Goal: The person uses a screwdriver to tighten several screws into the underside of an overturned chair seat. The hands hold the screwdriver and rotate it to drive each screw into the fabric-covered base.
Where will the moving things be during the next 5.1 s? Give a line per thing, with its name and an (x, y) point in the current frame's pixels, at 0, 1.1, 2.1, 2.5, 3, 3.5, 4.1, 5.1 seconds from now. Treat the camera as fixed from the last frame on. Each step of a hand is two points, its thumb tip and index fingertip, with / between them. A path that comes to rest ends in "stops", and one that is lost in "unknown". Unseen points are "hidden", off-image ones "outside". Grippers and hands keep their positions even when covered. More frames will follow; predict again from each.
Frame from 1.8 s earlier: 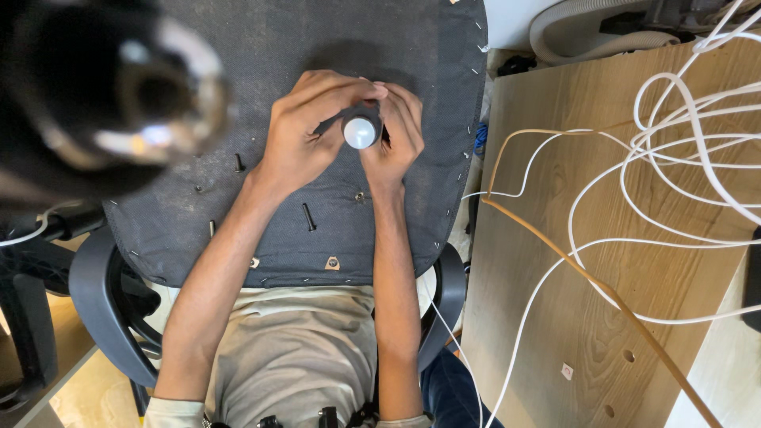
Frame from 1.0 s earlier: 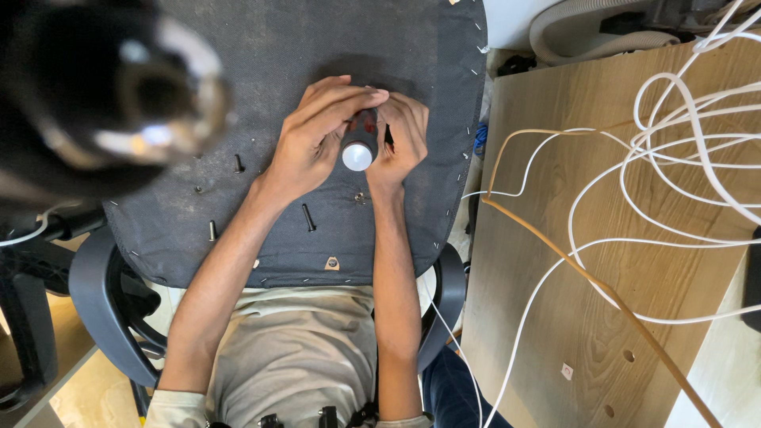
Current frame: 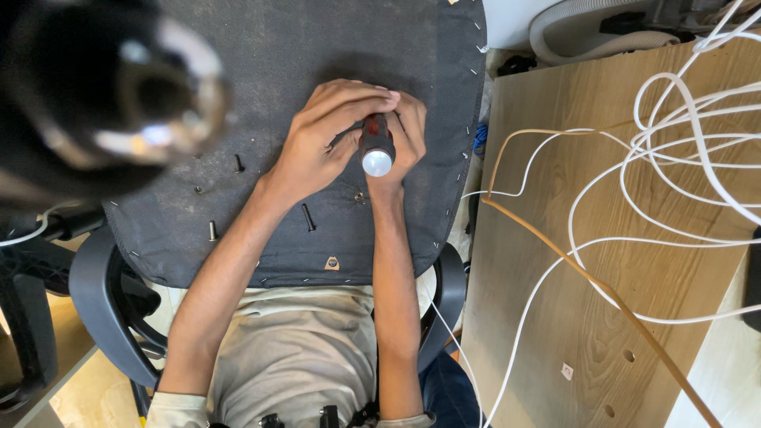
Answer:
black and red screwdriver with silver cap: (376, 145) (396, 135) (375, 139) (381, 136) (376, 145) (374, 136) (353, 133) (408, 144)
left hand: (369, 131)/(389, 105) (379, 128)/(392, 96) (367, 119)/(370, 100) (369, 129)/(385, 101) (373, 132)/(388, 104) (362, 121)/(379, 96) (378, 129)/(373, 77) (390, 133)/(412, 97)
right hand: (367, 112)/(375, 101) (372, 116)/(380, 93) (358, 104)/(366, 84) (350, 104)/(363, 82) (359, 106)/(364, 87) (354, 99)/(362, 77) (356, 104)/(371, 89) (375, 115)/(387, 101)

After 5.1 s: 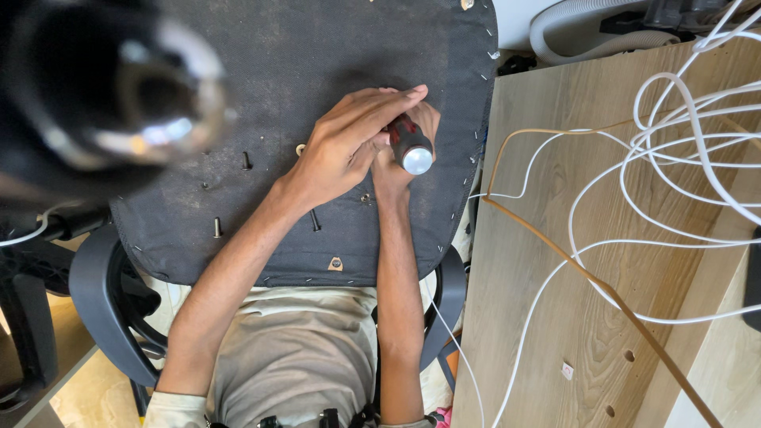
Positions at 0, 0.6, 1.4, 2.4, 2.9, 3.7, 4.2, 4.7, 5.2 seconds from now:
black and red screwdriver with silver cap: (409, 144) (388, 145) (383, 118) (416, 134) (399, 126) (386, 127) (395, 131) (353, 119) (374, 128)
left hand: (391, 133)/(413, 97) (389, 124)/(406, 91) (377, 111)/(380, 91) (394, 140)/(401, 100) (386, 122)/(394, 92) (379, 116)/(387, 91) (377, 122)/(380, 100) (365, 107)/(361, 83) (359, 124)/(387, 82)
right hand: (376, 115)/(388, 101) (377, 112)/(384, 101) (376, 105)/(386, 89) (377, 103)/(385, 91) (377, 110)/(390, 94) (372, 108)/(378, 92) (375, 107)/(379, 88) (375, 102)/(374, 85) (366, 103)/(378, 88)

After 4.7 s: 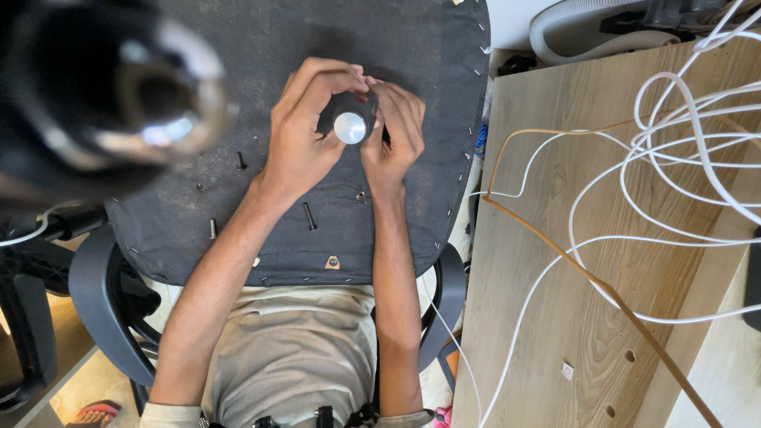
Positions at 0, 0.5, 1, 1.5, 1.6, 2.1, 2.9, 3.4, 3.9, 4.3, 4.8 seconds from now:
black and red screwdriver with silver cap: (352, 119) (373, 128) (377, 134) (364, 143) (359, 146) (367, 137) (361, 139) (376, 138) (365, 147) (387, 139) (371, 131)
left hand: (364, 107)/(360, 84) (357, 125)/(386, 82) (377, 120)/(371, 105) (357, 123)/(376, 96) (350, 128)/(373, 97) (371, 118)/(368, 98) (375, 127)/(361, 99) (371, 117)/(390, 95) (379, 126)/(384, 103) (373, 124)/(389, 103) (374, 115)/(385, 80)
right hand: (373, 102)/(373, 85) (365, 103)/(377, 88) (371, 104)/(383, 92) (368, 104)/(376, 103) (367, 105)/(371, 107) (364, 108)/(375, 91) (371, 112)/(372, 96) (372, 108)/(384, 95) stops

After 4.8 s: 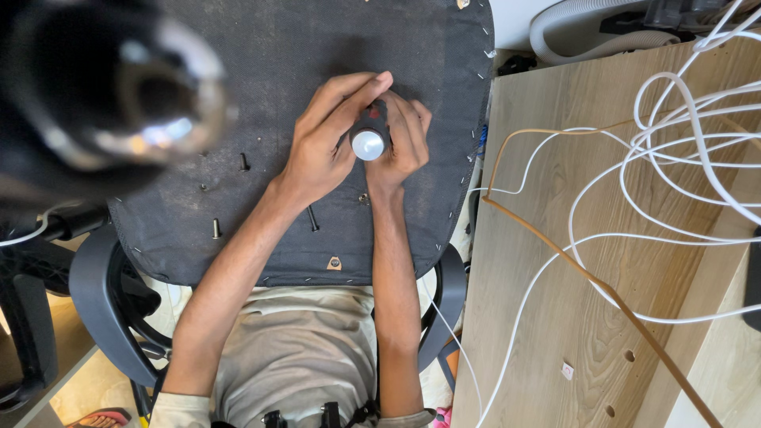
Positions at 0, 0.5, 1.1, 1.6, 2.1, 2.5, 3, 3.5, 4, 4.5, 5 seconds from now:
black and red screwdriver with silver cap: (370, 132) (379, 131) (383, 141) (371, 122) (393, 126) (395, 136) (391, 125) (375, 130) (388, 124) (402, 130) (395, 130)
left hand: (372, 115)/(383, 81) (370, 118)/(379, 99) (369, 125)/(390, 102) (379, 114)/(385, 90) (375, 120)/(394, 91) (376, 128)/(385, 101) (378, 121)/(388, 89) (375, 120)/(389, 90) (370, 116)/(384, 89) (386, 132)/(396, 96) (373, 120)/(399, 91)

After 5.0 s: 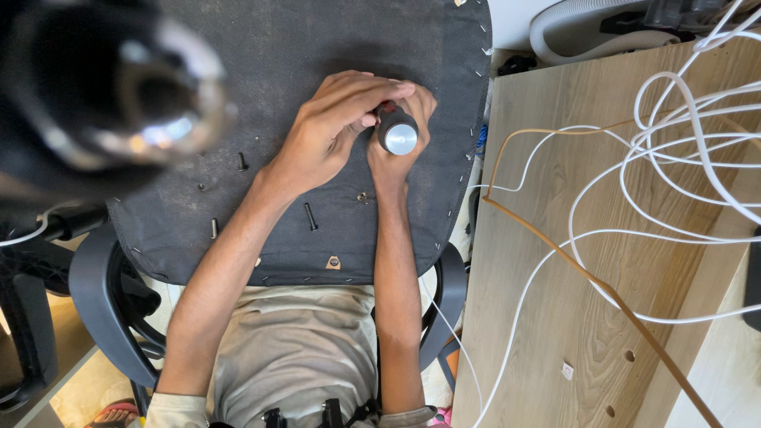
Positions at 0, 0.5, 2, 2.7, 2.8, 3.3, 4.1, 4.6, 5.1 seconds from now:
left hand: (374, 118)/(400, 89) (384, 116)/(372, 95) (387, 126)/(394, 89) (376, 121)/(380, 95) (378, 122)/(384, 97) (387, 126)/(399, 94) (377, 124)/(393, 96) (386, 132)/(394, 99) (382, 121)/(384, 91)

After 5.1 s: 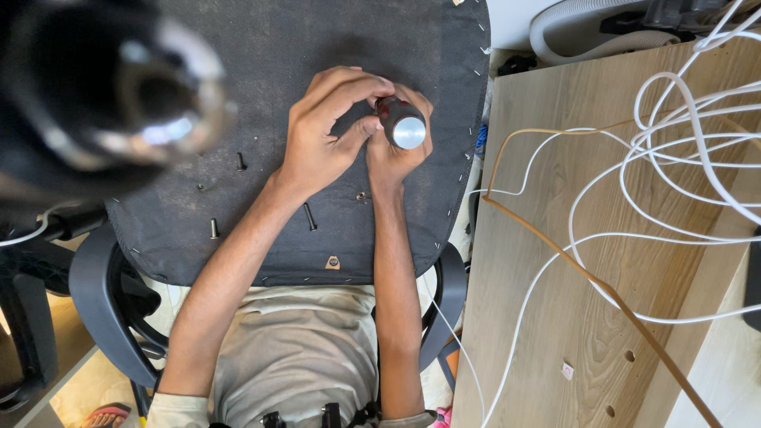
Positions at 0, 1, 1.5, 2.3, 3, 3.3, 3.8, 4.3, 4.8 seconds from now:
black and red screwdriver with silver cap: (401, 122) (397, 137) (390, 143) (411, 142) (388, 158) (392, 168) (382, 163) (367, 184) (417, 164)
left hand: (382, 121)/(385, 91) (380, 127)/(400, 102) (377, 120)/(398, 101) (394, 138)/(398, 105) (380, 138)/(393, 113) (379, 150)/(398, 118) (380, 140)/(370, 131) (395, 159)/(406, 125) (391, 160)/(403, 120)
right hand: (370, 108)/(387, 94) (378, 110)/(389, 100) (377, 105)/(381, 97) (374, 117)/(388, 96) (365, 136)/(389, 120) (374, 131)/(386, 119) (376, 123)/(385, 110) (367, 131)/(372, 103) (373, 128)/(390, 102)

